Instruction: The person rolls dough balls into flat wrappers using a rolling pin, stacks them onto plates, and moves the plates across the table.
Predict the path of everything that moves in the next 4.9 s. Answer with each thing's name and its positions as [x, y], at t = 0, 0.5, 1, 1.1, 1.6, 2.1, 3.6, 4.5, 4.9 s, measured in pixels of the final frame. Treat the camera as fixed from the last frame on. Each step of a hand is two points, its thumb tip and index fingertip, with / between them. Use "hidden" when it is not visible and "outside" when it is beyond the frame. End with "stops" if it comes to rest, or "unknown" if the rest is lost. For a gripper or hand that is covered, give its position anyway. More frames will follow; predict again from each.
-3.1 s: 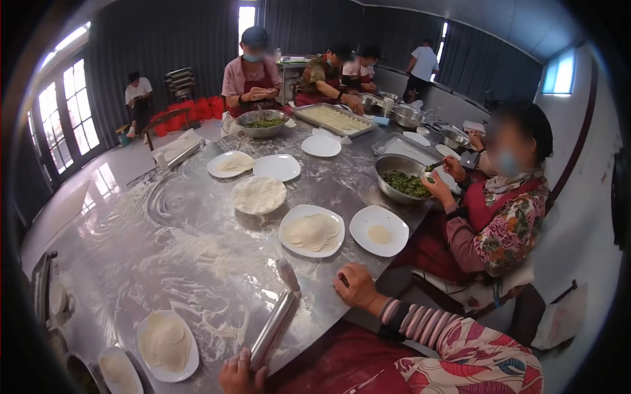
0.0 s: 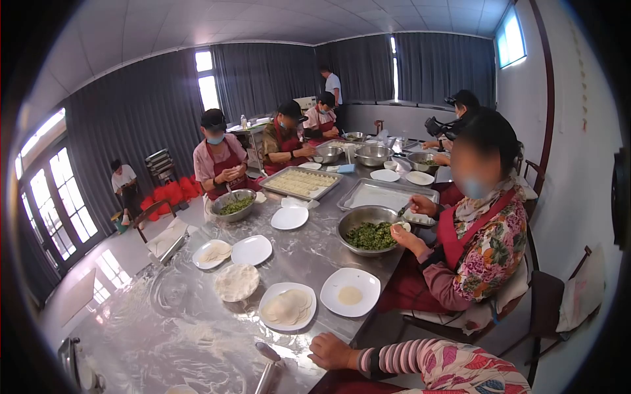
white plate of dumpling wrappers: [180, 390] [180, 390] [180, 390] [180, 390] [180, 390] [180, 390] outside outside [257, 391]

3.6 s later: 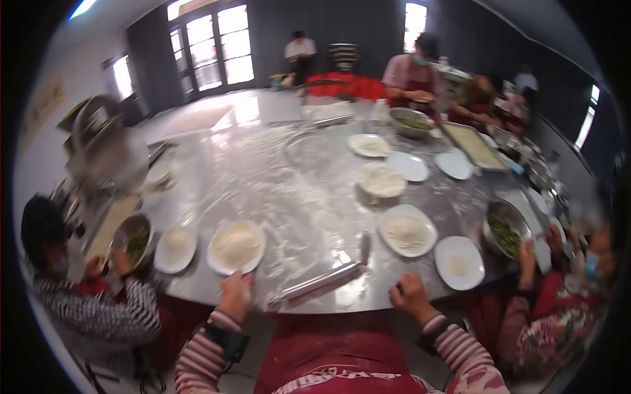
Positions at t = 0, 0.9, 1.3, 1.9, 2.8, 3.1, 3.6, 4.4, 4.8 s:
white plate of dumpling wrappers: [237, 247] [307, 247] [347, 263] [444, 216] [462, 201] stops
white plate of dumpling wrappers: [407, 230] [407, 230] [407, 230] [407, 230] [407, 230] [407, 230] [407, 230] [407, 230] [422, 221]
left hand: [246, 272]/[246, 271] [291, 283]/[292, 270] [336, 301]/[340, 286] [278, 315]/[261, 292] [290, 310]/[280, 298] stops
right hand: [395, 289]/[403, 286] [341, 300]/[341, 288] [367, 297]/[363, 293] [448, 234]/[449, 230] [389, 292]/[398, 290] [389, 293]/[396, 292] [388, 293]/[395, 292] [387, 284]/[390, 281] [397, 245]/[399, 237]

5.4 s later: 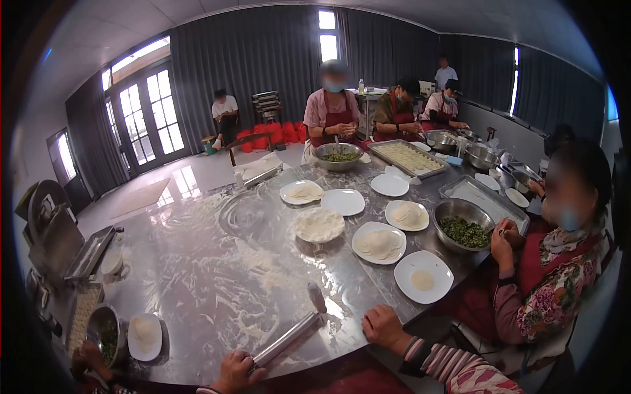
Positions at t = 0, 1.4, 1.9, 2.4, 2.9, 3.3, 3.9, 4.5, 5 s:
left hand: [265, 372]/[252, 365] [265, 373]/[252, 366] [261, 367]/[254, 365] [262, 370]/[250, 363] [261, 371]/[250, 362] [207, 381]/[197, 371] [207, 392]/[203, 383] [217, 374]/[213, 371] [258, 330]/[263, 330]

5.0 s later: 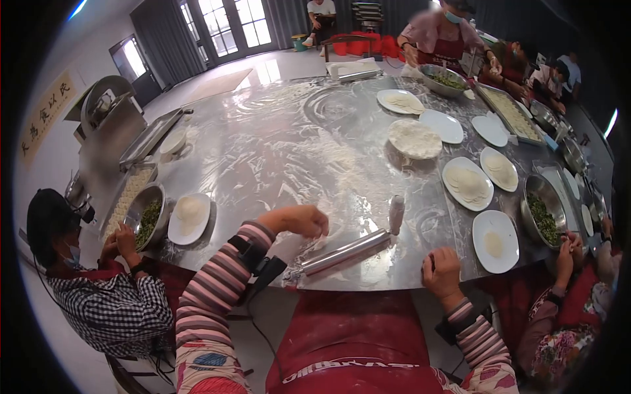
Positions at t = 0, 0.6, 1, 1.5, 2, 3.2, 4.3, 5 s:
left hand: [319, 233]/[324, 234] [337, 285]/[349, 269] [391, 312]/[406, 279] [434, 270]/[433, 239] [380, 322]/[397, 300] [303, 278]/[297, 260] [302, 278]/[295, 262] [277, 218]/[280, 209]
right hand: [429, 258]/[434, 258] [430, 260]/[435, 260] [438, 257]/[441, 257] [466, 249]/[461, 255] [467, 248]/[462, 254] [411, 189]/[412, 177] [372, 305]/[360, 283] [456, 212]/[471, 174]

